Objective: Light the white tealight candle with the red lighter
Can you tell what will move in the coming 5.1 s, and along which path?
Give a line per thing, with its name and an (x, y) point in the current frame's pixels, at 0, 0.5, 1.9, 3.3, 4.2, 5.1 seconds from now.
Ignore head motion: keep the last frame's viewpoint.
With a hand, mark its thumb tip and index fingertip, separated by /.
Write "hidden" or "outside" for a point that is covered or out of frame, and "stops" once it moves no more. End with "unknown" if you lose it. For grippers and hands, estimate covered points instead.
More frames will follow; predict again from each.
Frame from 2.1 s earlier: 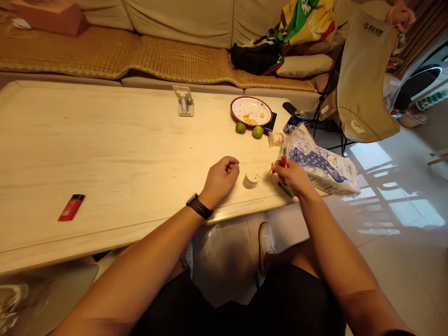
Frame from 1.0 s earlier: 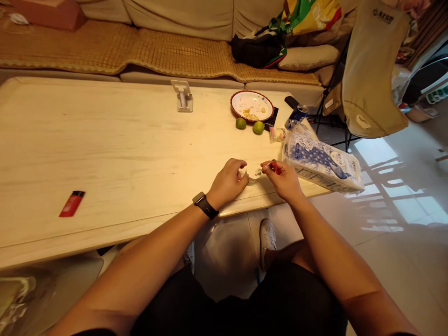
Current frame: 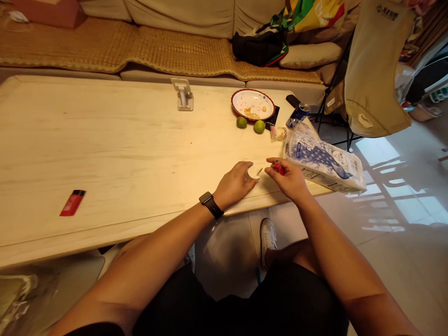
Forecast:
red lighter: (278, 168) hidden (265, 174) stops

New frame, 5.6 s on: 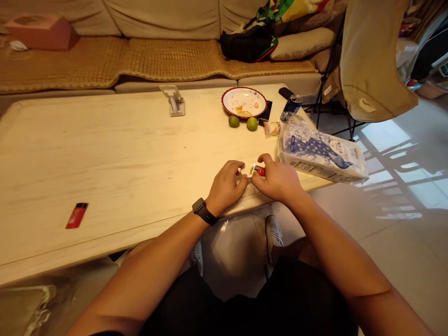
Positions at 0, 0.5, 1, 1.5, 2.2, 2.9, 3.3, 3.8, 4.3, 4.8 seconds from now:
red lighter: (260, 171) (259, 171) (260, 171) (270, 164) (271, 169) (256, 186) (240, 179) (242, 172) stops
left hand: (244, 176)/(247, 167) (245, 176)/(247, 167) (244, 176)/(247, 167) (244, 176)/(247, 167) (243, 176)/(246, 169) (249, 180)/(258, 192) (248, 180)/(241, 187) (248, 175)/(239, 178) (247, 172)/(238, 175) (246, 171)/(239, 174)
right hand: (254, 173)/(261, 161) (254, 173)/(260, 161) (255, 173)/(261, 161) (260, 168)/(269, 156) (266, 173)/(269, 171) (251, 196)/(243, 189) (260, 180)/(258, 171) (262, 177)/(260, 173) stops

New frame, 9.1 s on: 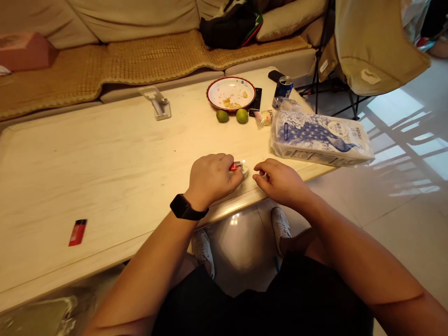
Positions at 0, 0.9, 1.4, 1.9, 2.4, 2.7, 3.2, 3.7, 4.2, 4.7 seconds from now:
red lighter: (234, 166) (198, 159) (203, 162) (222, 168) (234, 166) (234, 167) (233, 165) (186, 157) (193, 159) (196, 164)
left hand: (239, 169)/(230, 172) (202, 161)/(201, 168) (207, 165)/(205, 170) (229, 170)/(220, 175) (238, 168)/(230, 172) (238, 169)/(230, 172) (236, 167)/(228, 171) (193, 157)/(190, 164) (200, 161)/(193, 169) (202, 164)/(196, 172)
right hand: (255, 176)/(255, 172) (259, 176)/(259, 173) (258, 176)/(257, 172) (257, 177)/(256, 173) (257, 178)/(257, 173) (258, 178)/(257, 173) (257, 178)/(257, 173) (259, 179)/(260, 176) stops

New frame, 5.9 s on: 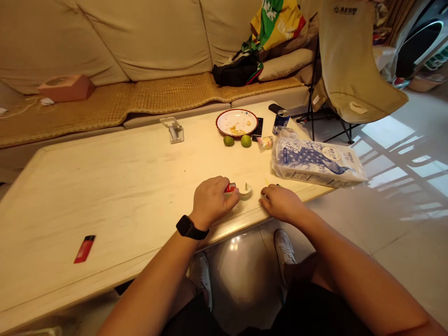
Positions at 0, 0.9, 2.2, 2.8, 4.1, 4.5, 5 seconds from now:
red lighter: (230, 188) (240, 187) (212, 179) (214, 179) (238, 187) (238, 185) (211, 176)
left hand: (236, 190)/(227, 195) (242, 189)/(236, 192) (217, 181)/(213, 185) (219, 182)/(214, 186) (241, 189)/(234, 193) (243, 188)/(235, 191) (216, 179)/(212, 183)

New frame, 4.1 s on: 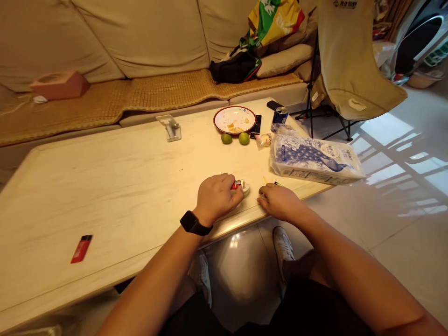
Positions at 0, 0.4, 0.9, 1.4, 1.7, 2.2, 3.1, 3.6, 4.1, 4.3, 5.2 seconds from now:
red lighter: (236, 185) (236, 183) (209, 174) (203, 178) (205, 178) (218, 183) (236, 185) (235, 184) (209, 177) (208, 177) (235, 185)
left hand: (239, 187)/(232, 191) (241, 186)/(233, 189) (213, 177)/(209, 181) (208, 178)/(204, 184) (210, 179)/(206, 185) (224, 185)/(218, 190) (239, 187)/(232, 190) (239, 186)/(232, 189) (214, 179)/(211, 183) (213, 180)/(211, 183) (238, 187)/(232, 190)

